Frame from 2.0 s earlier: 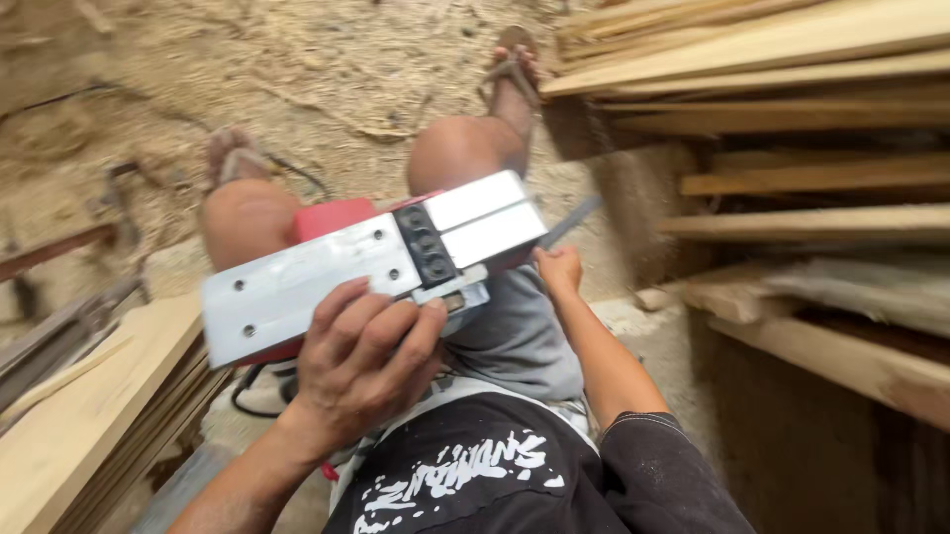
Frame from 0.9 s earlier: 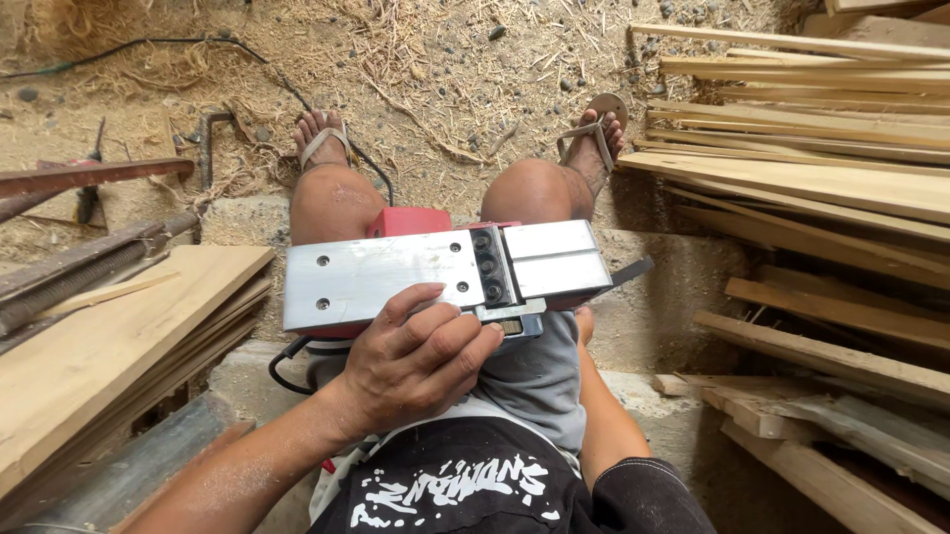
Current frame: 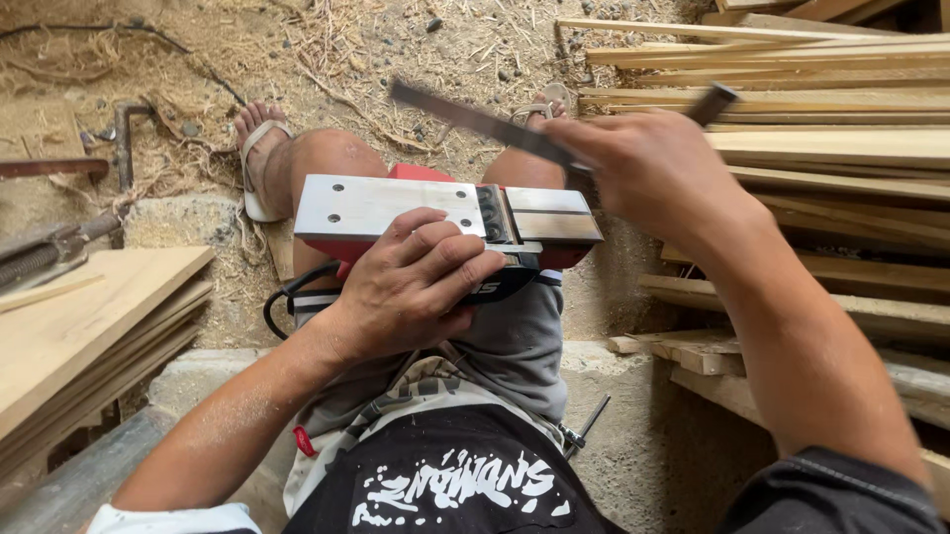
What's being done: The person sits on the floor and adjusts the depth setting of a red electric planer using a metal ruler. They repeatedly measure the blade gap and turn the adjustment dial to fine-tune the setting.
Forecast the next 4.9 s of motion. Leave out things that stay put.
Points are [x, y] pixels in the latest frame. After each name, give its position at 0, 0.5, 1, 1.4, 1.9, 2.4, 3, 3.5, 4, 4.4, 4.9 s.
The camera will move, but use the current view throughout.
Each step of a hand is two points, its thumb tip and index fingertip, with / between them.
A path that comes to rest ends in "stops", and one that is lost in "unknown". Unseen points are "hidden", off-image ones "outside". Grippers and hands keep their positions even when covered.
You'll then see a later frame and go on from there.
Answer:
metal try square ruler: [527, 141] [453, 174] [450, 184] [443, 184] [435, 184] [440, 179] [442, 201] [439, 213] stops
left hand: [460, 307]/[496, 261] [474, 309]/[506, 262] [476, 313]/[506, 267] [479, 310]/[497, 265] [475, 306]/[493, 268] [478, 298]/[495, 259] stops
right hand: [580, 160]/[539, 131] [534, 170]/[462, 147] [528, 194]/[465, 160] [520, 188]/[463, 157] [519, 189]/[463, 159] [517, 178]/[461, 151] [538, 217]/[484, 177] [537, 230]/[481, 193] [547, 227]/[476, 194] [544, 221]/[477, 189] [538, 223]/[475, 192]

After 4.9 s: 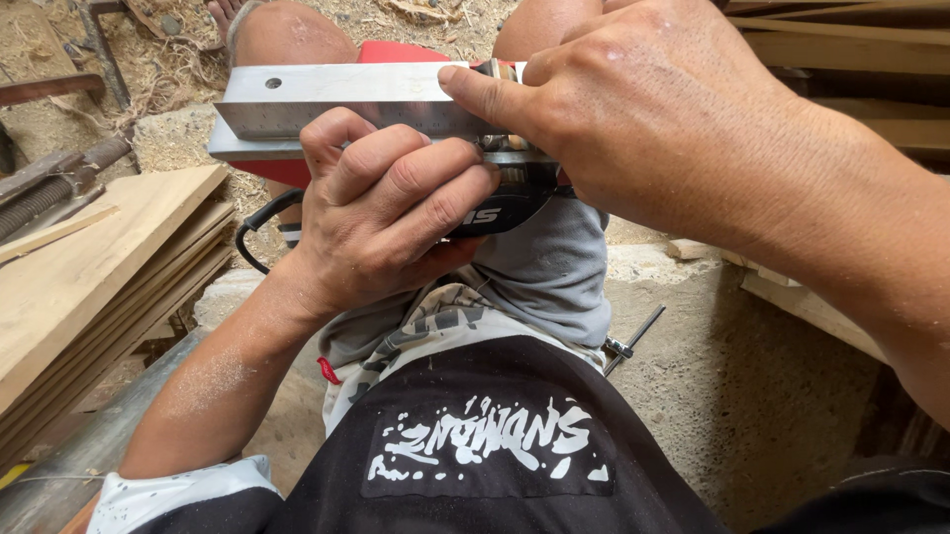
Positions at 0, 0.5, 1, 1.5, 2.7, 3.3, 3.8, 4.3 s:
red electric planer: [425, 133] [429, 130] [431, 131] [433, 135] [426, 136] [417, 109] [405, 116] [397, 108]
metal try square ruler: [416, 117] [405, 85] [409, 33] [420, 50] [465, 331] [510, 280] stops
left hand: [482, 233]/[481, 179] [483, 219]/[480, 175] [485, 223]/[486, 181] [486, 227]/[498, 182] [483, 247]/[523, 198] [503, 236]/[537, 188] [503, 250]/[523, 207] [495, 237]/[528, 189]
right hand: [563, 119]/[464, 77] [553, 98]/[462, 39] [542, 16]/outside [542, 59]/[466, 13] [541, 336]/[513, 312] [594, 154]/[541, 131] [550, 145]/[538, 141] [529, 36]/[521, 41]

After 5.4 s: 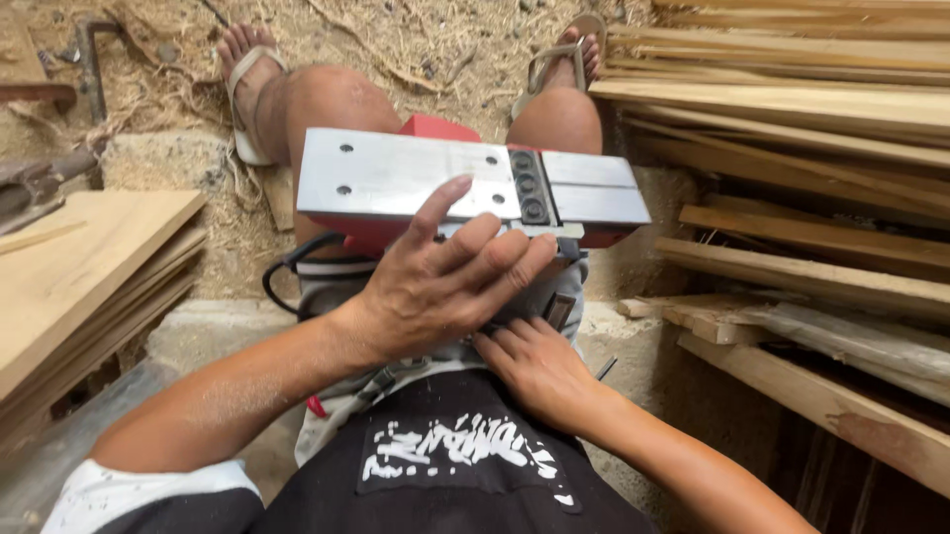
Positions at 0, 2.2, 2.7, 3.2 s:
red electric planer: [468, 190] [503, 233] stops
left hand: [521, 274]/[550, 235] [492, 276]/[517, 232] [489, 273]/[517, 230] [487, 268]/[512, 220]

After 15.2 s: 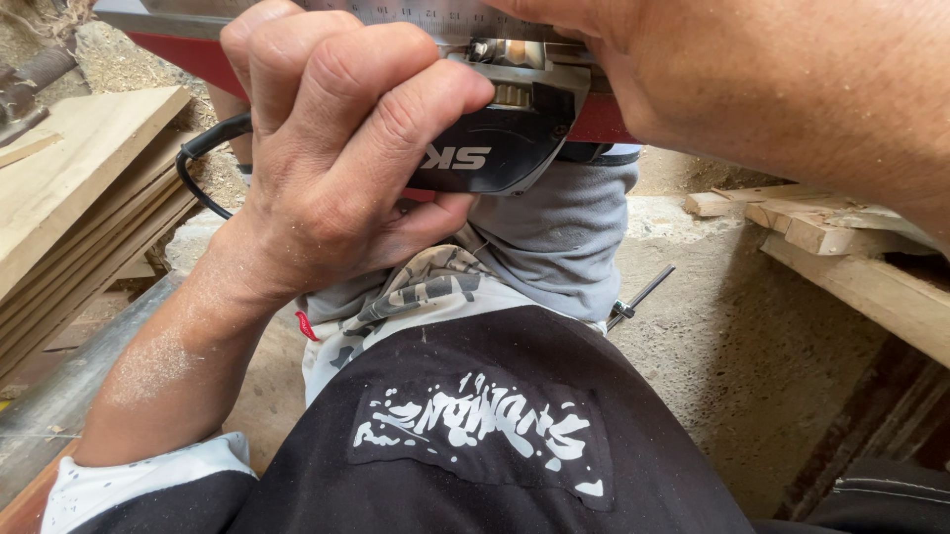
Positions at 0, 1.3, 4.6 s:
red electric planer: [423, 92] [419, 83] [413, 70]
right hand: [542, 94]/[535, 18] [546, 74]/[514, 9] unknown

